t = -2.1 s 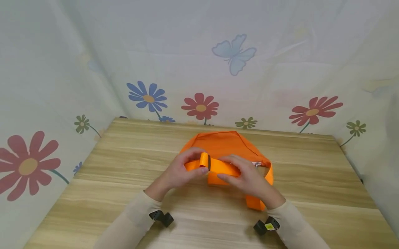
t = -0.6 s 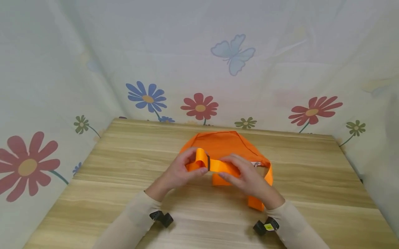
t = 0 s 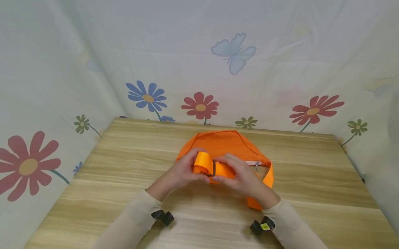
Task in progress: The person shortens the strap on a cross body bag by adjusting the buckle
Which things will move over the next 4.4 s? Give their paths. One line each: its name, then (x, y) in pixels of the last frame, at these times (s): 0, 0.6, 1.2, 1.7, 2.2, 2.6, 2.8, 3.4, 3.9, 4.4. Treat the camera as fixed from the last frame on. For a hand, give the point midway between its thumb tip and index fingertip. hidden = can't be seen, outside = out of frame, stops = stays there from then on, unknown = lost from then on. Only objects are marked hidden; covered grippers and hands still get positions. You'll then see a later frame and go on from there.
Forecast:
left hand: (206, 166) (206, 174) (197, 170) (184, 169) (171, 170) (180, 169) (190, 168) (209, 166) (205, 163) (206, 161)
right hand: (209, 169) (212, 169) (214, 168) (217, 167) (217, 166) (216, 165) (215, 165) (212, 165) (220, 168) (216, 166)

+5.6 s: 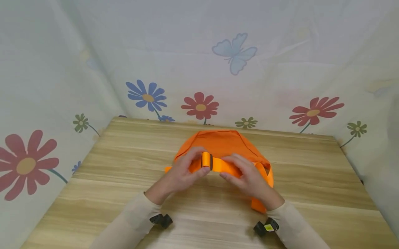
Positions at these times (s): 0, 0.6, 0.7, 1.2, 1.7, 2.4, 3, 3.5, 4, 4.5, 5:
left hand: (206, 160) (210, 166) (210, 166) (204, 163) (203, 166) (207, 170) (206, 173) (202, 172) (189, 171) (179, 172) (171, 170)

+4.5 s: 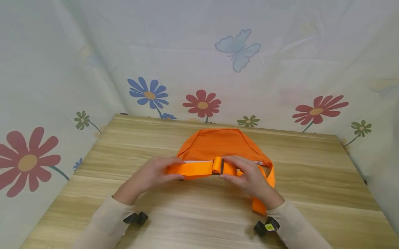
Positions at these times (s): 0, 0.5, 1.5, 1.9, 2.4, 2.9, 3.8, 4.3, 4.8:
left hand: (181, 170) (172, 168) (213, 170) (211, 169) (210, 167) (211, 167) (213, 169) (208, 166) (210, 167)

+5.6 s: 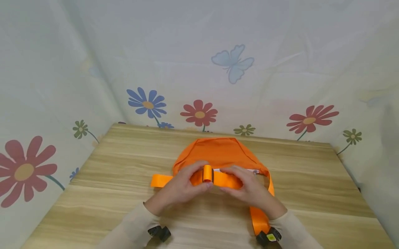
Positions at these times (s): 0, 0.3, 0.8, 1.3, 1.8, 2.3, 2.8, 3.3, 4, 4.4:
left hand: (209, 175) (208, 174) (207, 178) (209, 181) (209, 185) (204, 183) (190, 180) (188, 182) (209, 179) (207, 179)

